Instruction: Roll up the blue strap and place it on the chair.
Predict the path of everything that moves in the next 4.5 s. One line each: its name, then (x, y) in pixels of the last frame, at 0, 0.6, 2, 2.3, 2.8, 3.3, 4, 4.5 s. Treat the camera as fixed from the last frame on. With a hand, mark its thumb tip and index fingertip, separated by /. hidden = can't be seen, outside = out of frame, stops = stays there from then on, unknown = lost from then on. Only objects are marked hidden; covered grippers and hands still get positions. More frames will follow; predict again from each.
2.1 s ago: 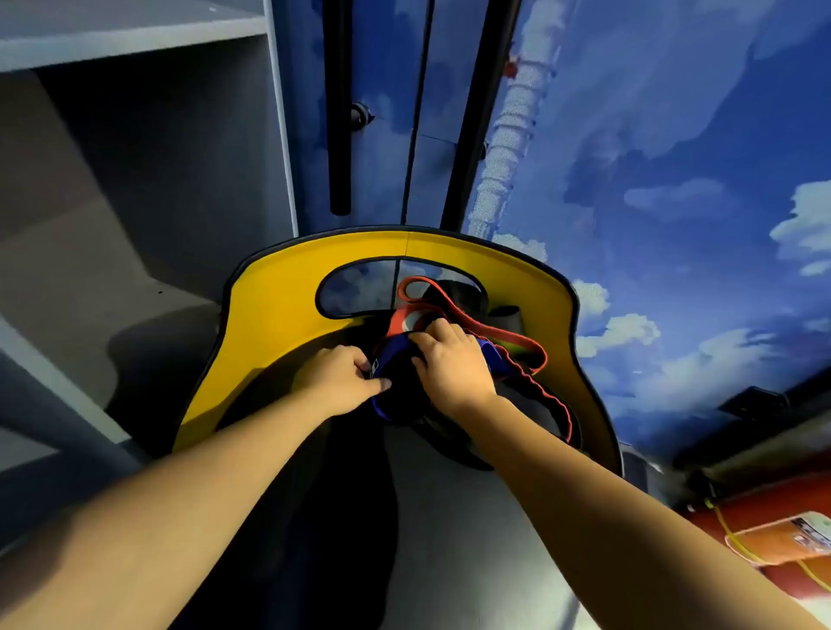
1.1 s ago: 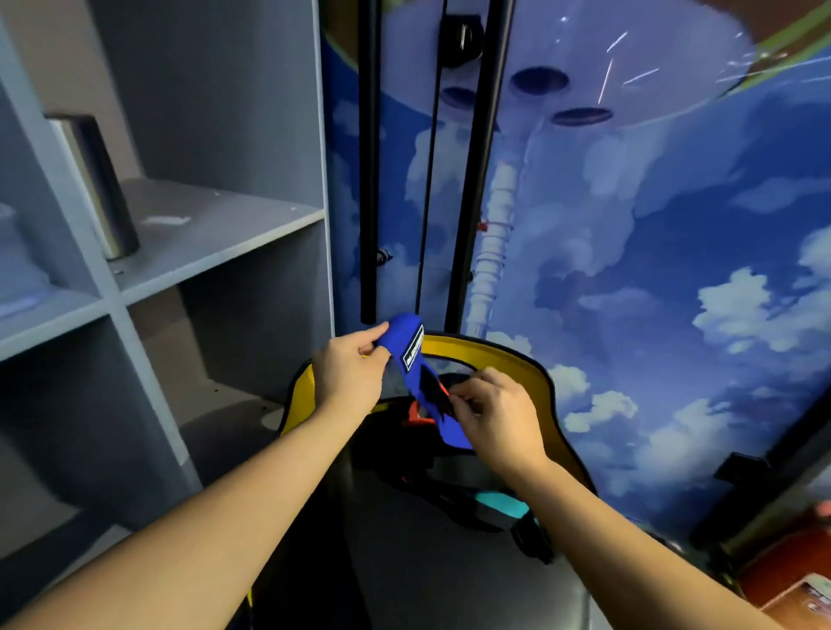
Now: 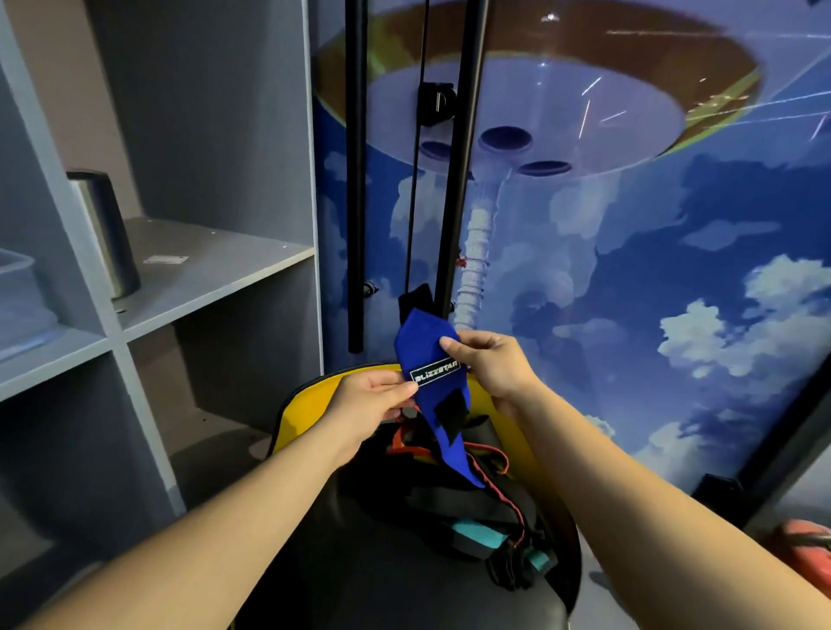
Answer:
blue wrist strap: (436, 383) (432, 374) (374, 568) (371, 615) (409, 588) outside (381, 605) (375, 600)
red, yellow and black strap: (461, 459) (461, 459) (461, 459) (461, 459) (461, 459) (461, 459) (461, 459) (440, 464)
left hand: (414, 386)/(418, 378) (393, 325)/(400, 325) (376, 464)/(391, 441) (377, 497)/(401, 471) (372, 439)/(387, 416) (361, 478)/(365, 459) (369, 491)/(367, 484) (361, 496)/(362, 490)
right hand: (441, 343)/(438, 343) (452, 362)/(444, 365) (422, 518)/(408, 519) (438, 415)/(418, 427) (452, 450)/(440, 453) (408, 489)/(410, 494) (422, 488)/(420, 494) (496, 536)/(504, 510)

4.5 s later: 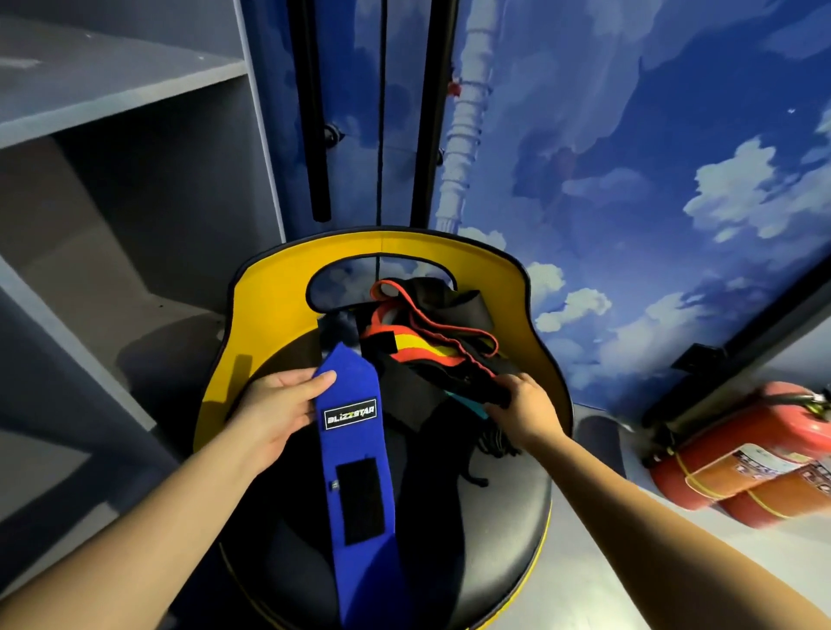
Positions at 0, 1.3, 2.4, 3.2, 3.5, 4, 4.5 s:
blue wrist strap: (358, 481) (358, 491) (366, 439) (361, 429) (360, 425) (351, 441) (345, 455)
blue wrist strap: hidden (472, 340) (463, 304) (476, 303) (487, 253) (439, 361) (439, 390)
red, yellow and black strap: (426, 342) (424, 345) (399, 320) stops
teal and black strap: (473, 407) (424, 424) (437, 435) stops
left hand: (335, 378)/(336, 372) (338, 384)/(339, 378) (355, 359)/(356, 355) (347, 351)/(349, 347) (345, 342)/(347, 337) (330, 345)/(331, 337) (326, 359)/(323, 351)
right hand: (487, 410)/(495, 385) (481, 385)/(473, 382) (472, 326)/(467, 303) (478, 293)/(478, 289) (499, 227)/(493, 226) (458, 353)/(461, 348) (484, 426)/(474, 389)

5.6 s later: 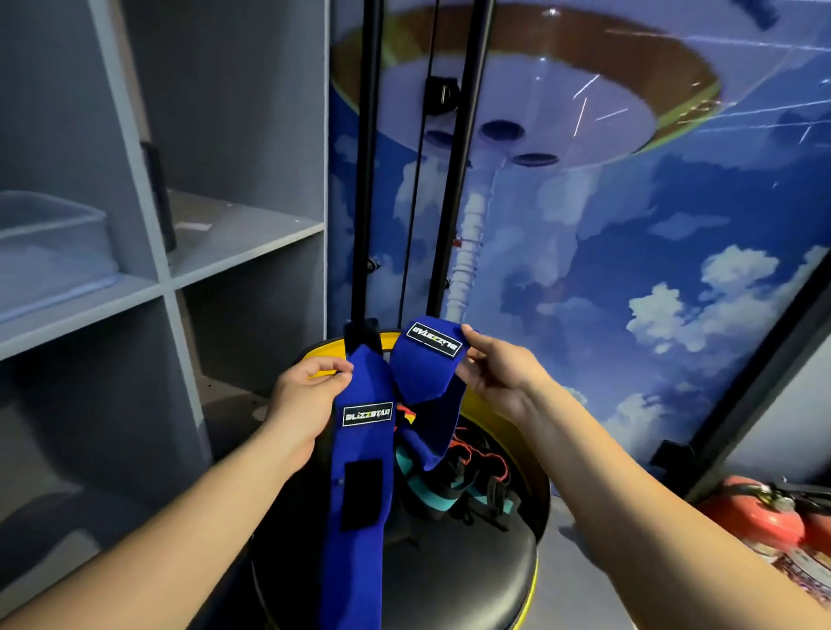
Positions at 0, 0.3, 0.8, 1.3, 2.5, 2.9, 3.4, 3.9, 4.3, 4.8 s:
blue wrist strap: (361, 474) (355, 470) (356, 456) (379, 459) (384, 406) (383, 389) (383, 393) (383, 398) (383, 401) (407, 381)
blue wrist strap: (428, 383) (413, 364) (403, 362) (414, 358) (477, 439) (429, 418) (436, 399) (443, 411) (414, 394) (456, 220)
left hand: (348, 378)/(354, 370) (341, 357)/(347, 340) (344, 346)/(343, 326) (370, 338)/(372, 311) (359, 290)/(349, 256) (399, 265)/(415, 246) (430, 260)/(431, 236) (422, 259)/(424, 250) (420, 270)/(426, 232) (367, 232)/(364, 208)
right hand: (458, 331)/(451, 333) (442, 307)/(433, 307) (438, 333)/(432, 335) (462, 341)/(467, 355) (497, 293)/(483, 281) (471, 260)/(458, 250) (473, 246)/(478, 230) (477, 240)/(486, 226) (427, 255)/(440, 233) (446, 227)/(429, 220)

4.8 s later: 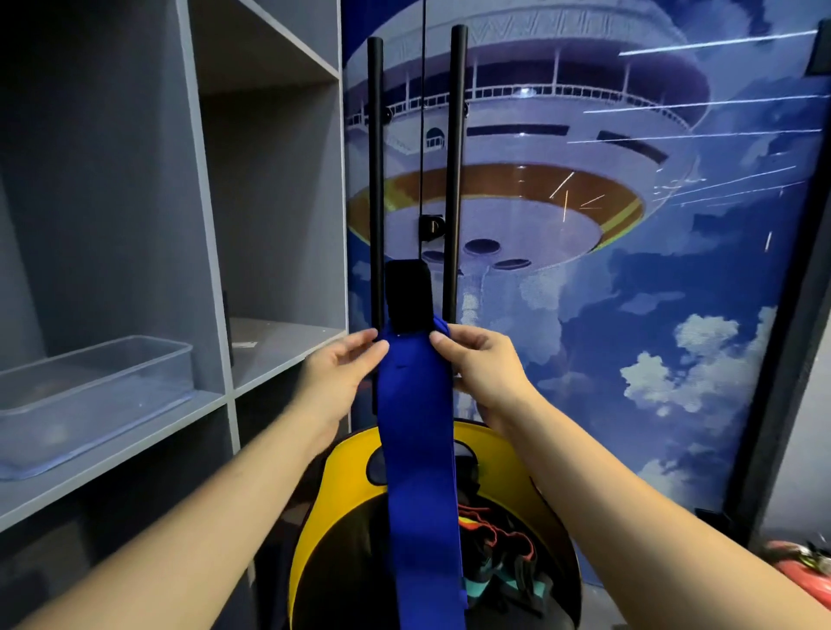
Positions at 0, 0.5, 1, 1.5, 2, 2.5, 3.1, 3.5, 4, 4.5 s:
blue wrist strap: (419, 448) (414, 480) (422, 567) (394, 618) (367, 573) (360, 577) (362, 617) stops
left hand: (383, 345)/(380, 329) (400, 361)/(400, 352) (403, 421)/(406, 415) (380, 515)/(371, 514) (352, 488)/(346, 491) (336, 507)/(343, 495) (337, 566)/(341, 554) outside outside outside
right hand: (435, 337)/(424, 333) (449, 355)/(443, 357) (458, 412)/(452, 415) (405, 505)/(406, 512) (375, 484)/(382, 490) (379, 504)/(374, 495) (394, 567)/(388, 551) outside outside outside

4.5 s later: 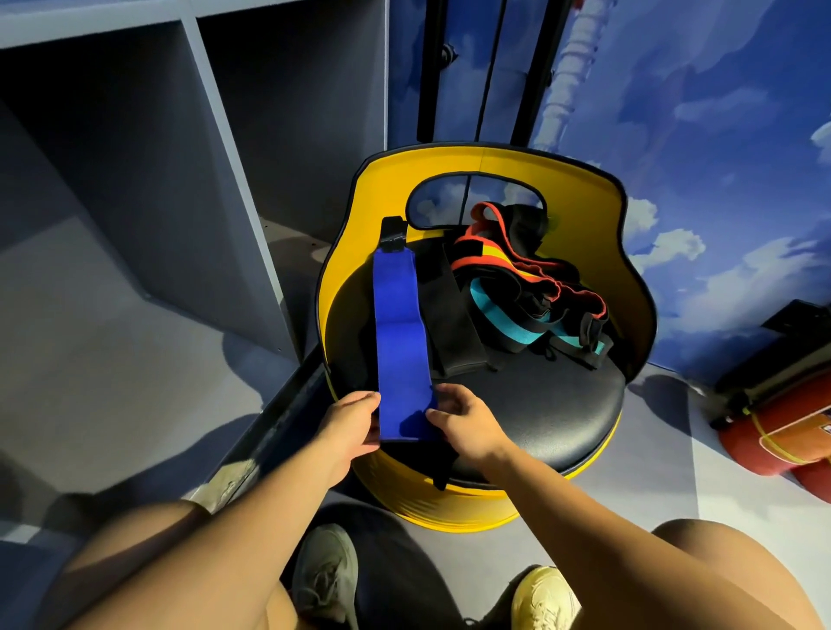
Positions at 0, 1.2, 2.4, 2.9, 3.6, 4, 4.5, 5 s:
left hand: (377, 397)/(380, 394) (387, 406)/(394, 402) (408, 429)/(409, 420) (401, 419)/(403, 400) (402, 426)/(403, 427) (406, 439)/(408, 417) (393, 410)/(394, 397) (393, 422)/(392, 401)
right hand: (427, 411)/(432, 389) (440, 389)/(441, 381) (443, 418)/(434, 402) (441, 425)/(430, 408) (431, 426)/(426, 426) (436, 440)/(430, 417) (432, 404)/(428, 392) (436, 412)/(429, 390)

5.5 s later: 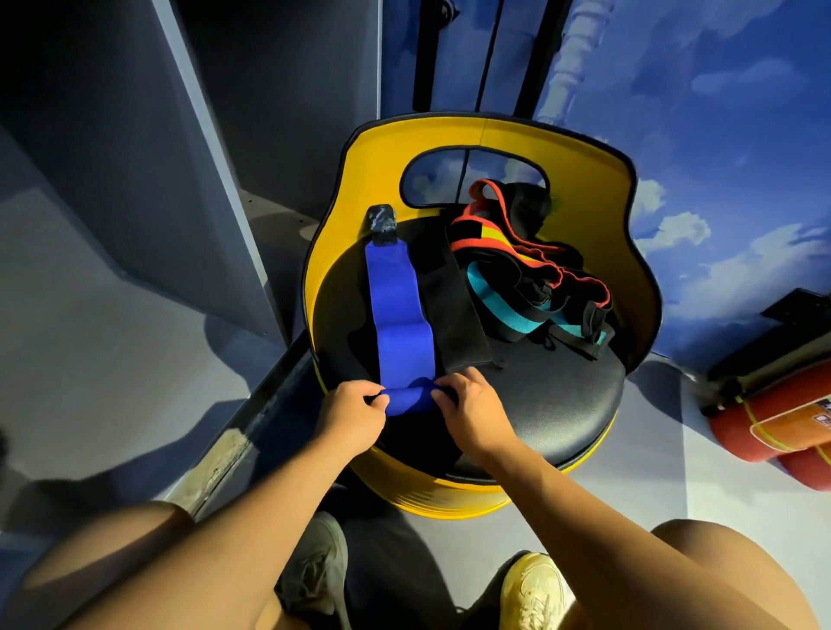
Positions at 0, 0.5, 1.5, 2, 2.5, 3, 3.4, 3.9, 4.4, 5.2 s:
left hand: (381, 393)/(381, 383) (397, 405)/(390, 377) (389, 371)/(377, 366) (384, 388)/(378, 391) (389, 356)/(383, 365) (385, 380)/(377, 377) (385, 358)/(374, 358) (390, 387)/(381, 361) (389, 352)/(388, 368) (387, 373)/(387, 385)
right hand: (436, 388)/(437, 378) (435, 404)/(431, 374) (430, 371)/(435, 367) (427, 396)/(434, 372) (427, 359)/(434, 363) (429, 393)/(435, 370) (423, 366)/(433, 355) (428, 395)/(434, 357) (426, 360)/(435, 365) (432, 375)/(443, 389)

